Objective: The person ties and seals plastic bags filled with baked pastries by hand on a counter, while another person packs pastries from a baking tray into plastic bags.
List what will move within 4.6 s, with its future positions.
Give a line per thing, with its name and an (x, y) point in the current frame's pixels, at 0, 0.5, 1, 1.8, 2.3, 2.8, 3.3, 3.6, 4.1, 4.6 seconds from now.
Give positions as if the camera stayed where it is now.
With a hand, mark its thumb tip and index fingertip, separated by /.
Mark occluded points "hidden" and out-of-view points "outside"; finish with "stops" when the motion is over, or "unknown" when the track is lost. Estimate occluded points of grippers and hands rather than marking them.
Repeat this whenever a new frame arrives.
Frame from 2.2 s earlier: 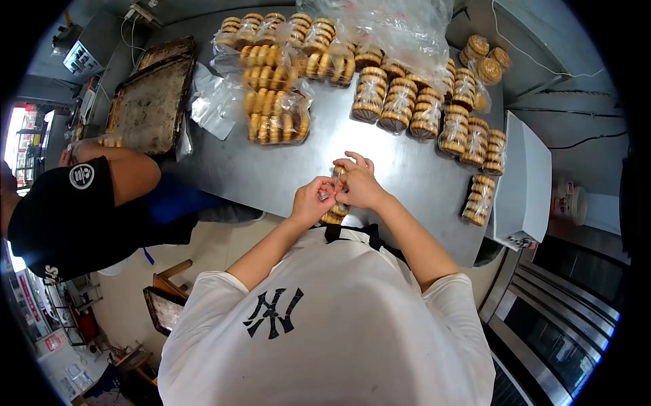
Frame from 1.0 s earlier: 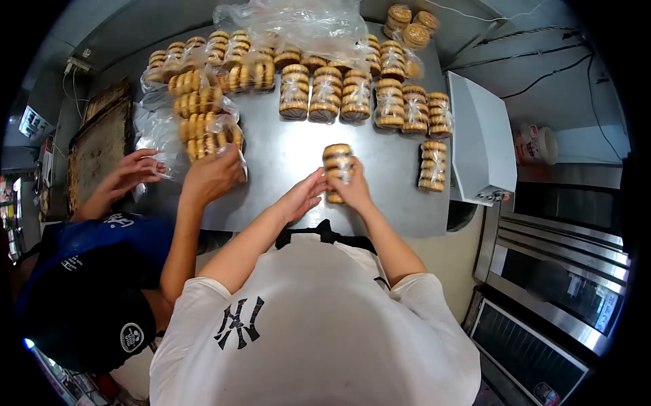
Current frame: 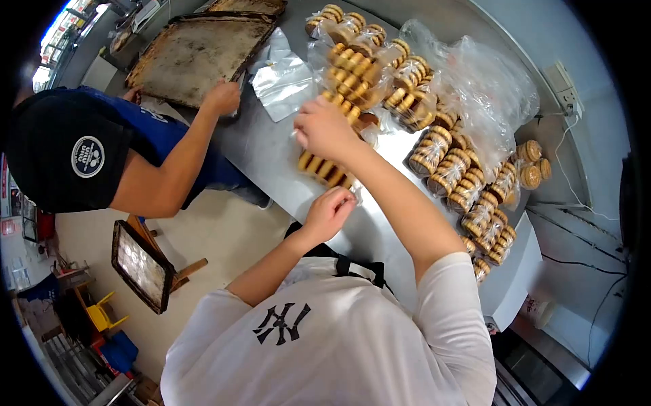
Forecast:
clear plastic bag of round pastries: (325, 170) (388, 251) (421, 277) (428, 277) (403, 274) (413, 281) (389, 258) (393, 254) (377, 250) (383, 240)
left hand: (348, 202)/(348, 199) (329, 235)/(328, 232) (391, 265)/(390, 263) (373, 249)/(377, 249) (363, 238)/(368, 235) (368, 239)/(360, 239) (348, 220)/(351, 219) (363, 238)/(373, 236) (351, 213)/(352, 211) (354, 210)/(351, 209)
right hand: (299, 134)/(305, 129) (391, 179)/(388, 182) (386, 224)/(381, 224) (386, 248)/(391, 235) (370, 262)/(371, 247) (369, 227)/(371, 229) (380, 224)/(381, 225) (382, 211)/(381, 207) (361, 206)/(362, 205) (365, 226)/(365, 228)

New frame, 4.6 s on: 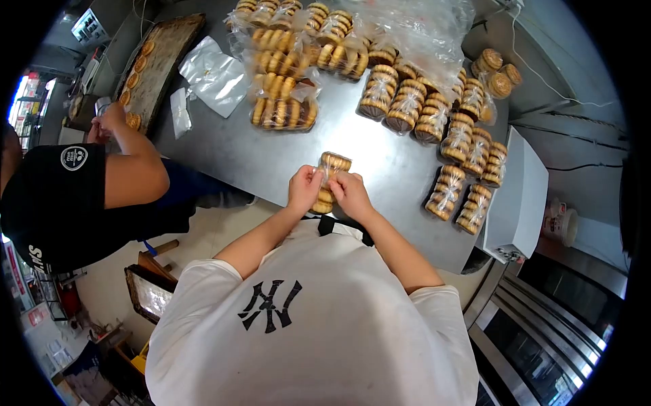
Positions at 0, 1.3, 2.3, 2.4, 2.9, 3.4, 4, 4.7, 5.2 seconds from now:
left hand: (319, 173)/(317, 173) (324, 181)/(316, 179) (325, 185)/(325, 182) (325, 188)/(324, 187) (334, 186)/(330, 181) (330, 188)/(327, 187) (331, 185)/(330, 175) (328, 179)/(328, 176) (332, 208)/(334, 167)
right hand: (330, 183)/(332, 186) (332, 183)/(334, 183) (329, 187)/(334, 182) (329, 187)/(336, 177) (322, 176)/(322, 171) (341, 189)/(346, 191) (330, 187)/(333, 182) (334, 183)/(335, 180) (344, 193)/(360, 163)

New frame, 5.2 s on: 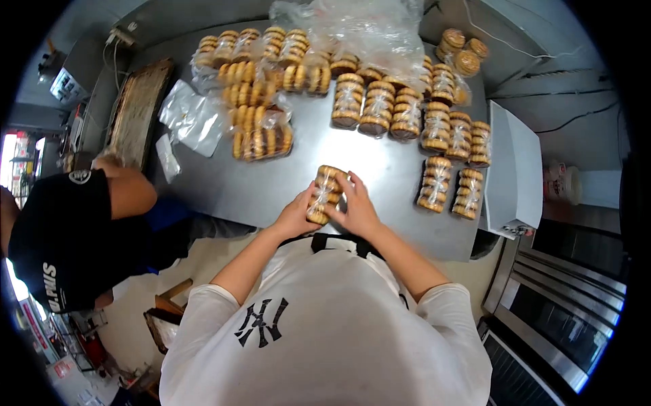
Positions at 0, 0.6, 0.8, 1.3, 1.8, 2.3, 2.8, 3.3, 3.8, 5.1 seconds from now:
clear plastic bag of round pastries: (324, 195) (413, 165) (410, 171) stops
clear plastic bag of round pastries: (261, 144) (260, 142) (259, 142) (254, 158) (308, 199) (326, 206) (332, 209) (325, 208) (326, 207) (324, 193)
left hand: (323, 225)/(317, 184) (294, 126)/(262, 117) (278, 122)/(269, 121) (266, 192)/(262, 189) (282, 225)/(278, 227) (313, 201)/(310, 199) (328, 207)/(323, 207) (322, 204)/(320, 204) (314, 216)/(304, 212) (314, 190)/(314, 189)
right hand: (330, 208)/(339, 176) (387, 179)/(402, 150) (308, 124)/(302, 98) (242, 120)/(238, 122) (302, 168)/(310, 174) (328, 195)/(330, 199) (337, 229)/(337, 222) (332, 200)/(337, 189) (342, 190)/(350, 193) (321, 180)/(321, 180)

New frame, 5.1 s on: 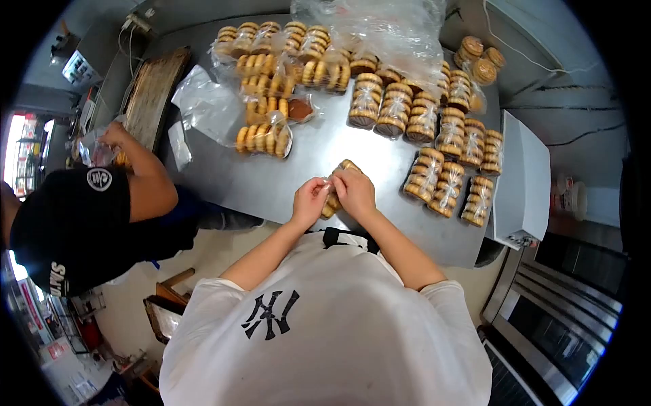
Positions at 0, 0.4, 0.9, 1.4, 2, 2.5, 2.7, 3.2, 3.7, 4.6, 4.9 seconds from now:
clear plastic bag of round pastries: (337, 190) (335, 202) (336, 201) (334, 201) (334, 199) (337, 200) (339, 200) (334, 205) (336, 201) (336, 198) (336, 204)
left hand: (328, 187)/(328, 185) (327, 197)/(326, 196) (338, 198)/(333, 196) (333, 200)/(325, 200) (330, 180)/(329, 190) (334, 203)/(332, 199) (335, 202)/(333, 201) (334, 198)/(332, 198) (336, 205)/(332, 203) (328, 192)/(328, 190) (333, 196)/(331, 193)
right hand: (336, 177)/(336, 177) (340, 201)/(340, 204) (336, 212)/(337, 211) (336, 206)/(339, 207) (335, 204)/(337, 201) (336, 204)/(336, 197) (335, 203)/(343, 186) (319, 205)/(319, 196) (342, 204)/(349, 203) (337, 194)/(335, 190) (340, 197)/(339, 193)

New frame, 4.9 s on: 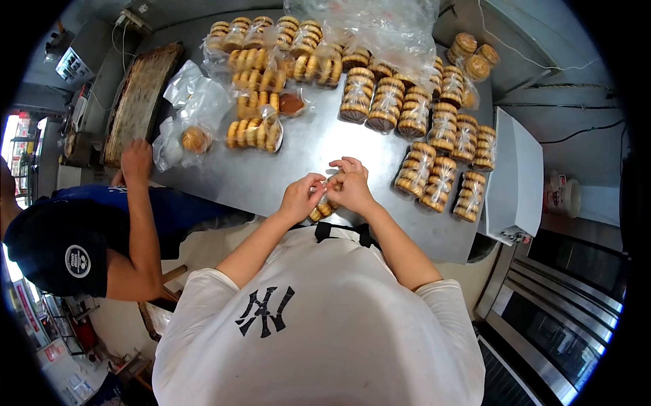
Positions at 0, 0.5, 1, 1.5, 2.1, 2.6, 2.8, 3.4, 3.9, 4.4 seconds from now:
clear plastic bag of round pastries: (327, 198) (346, 186) (392, 155) stops
clear plastic bag of round pastries: (254, 134) (254, 134) (254, 134) (248, 131) (254, 166) (293, 176) (301, 184) (330, 201) stops
left hand: (324, 190)/(322, 187) (335, 207)/(337, 173) (376, 186)/(375, 167) (273, 128)/(266, 124) (244, 208)/(243, 203) (261, 205)/(263, 201) (302, 215)/(299, 211) (334, 220)/(329, 212) (322, 208)/(323, 205) (312, 200)/(309, 200)
right hand: (331, 190)/(329, 187) (365, 167)/(367, 163) (383, 167)/(393, 150) (292, 108)/(284, 87) (242, 123)/(250, 124) (306, 128)/(300, 143) (289, 160)/(287, 161) (355, 177)/(345, 188) (330, 198)/(325, 183) (323, 188)/(325, 182)

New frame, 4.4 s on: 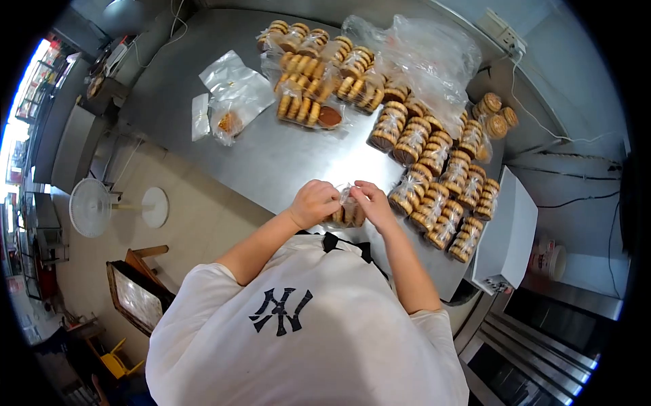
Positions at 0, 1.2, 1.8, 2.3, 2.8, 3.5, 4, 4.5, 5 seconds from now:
left hand: (337, 206)/(334, 206) (343, 192)/(342, 190) (333, 194)/(334, 194) (340, 201)/(335, 199) (339, 192)/(337, 196) (338, 203)/(332, 200) (335, 197)/(329, 197) (337, 191)/(337, 185) (338, 196)/(340, 199)
right hand: (346, 199)/(347, 195) (349, 187)/(353, 181) (350, 193)/(350, 191) (348, 198)/(346, 201) (337, 210)/(338, 209) (344, 201)/(343, 203) (339, 202)/(341, 198) (336, 207)/(338, 202) (338, 203)/(350, 190)

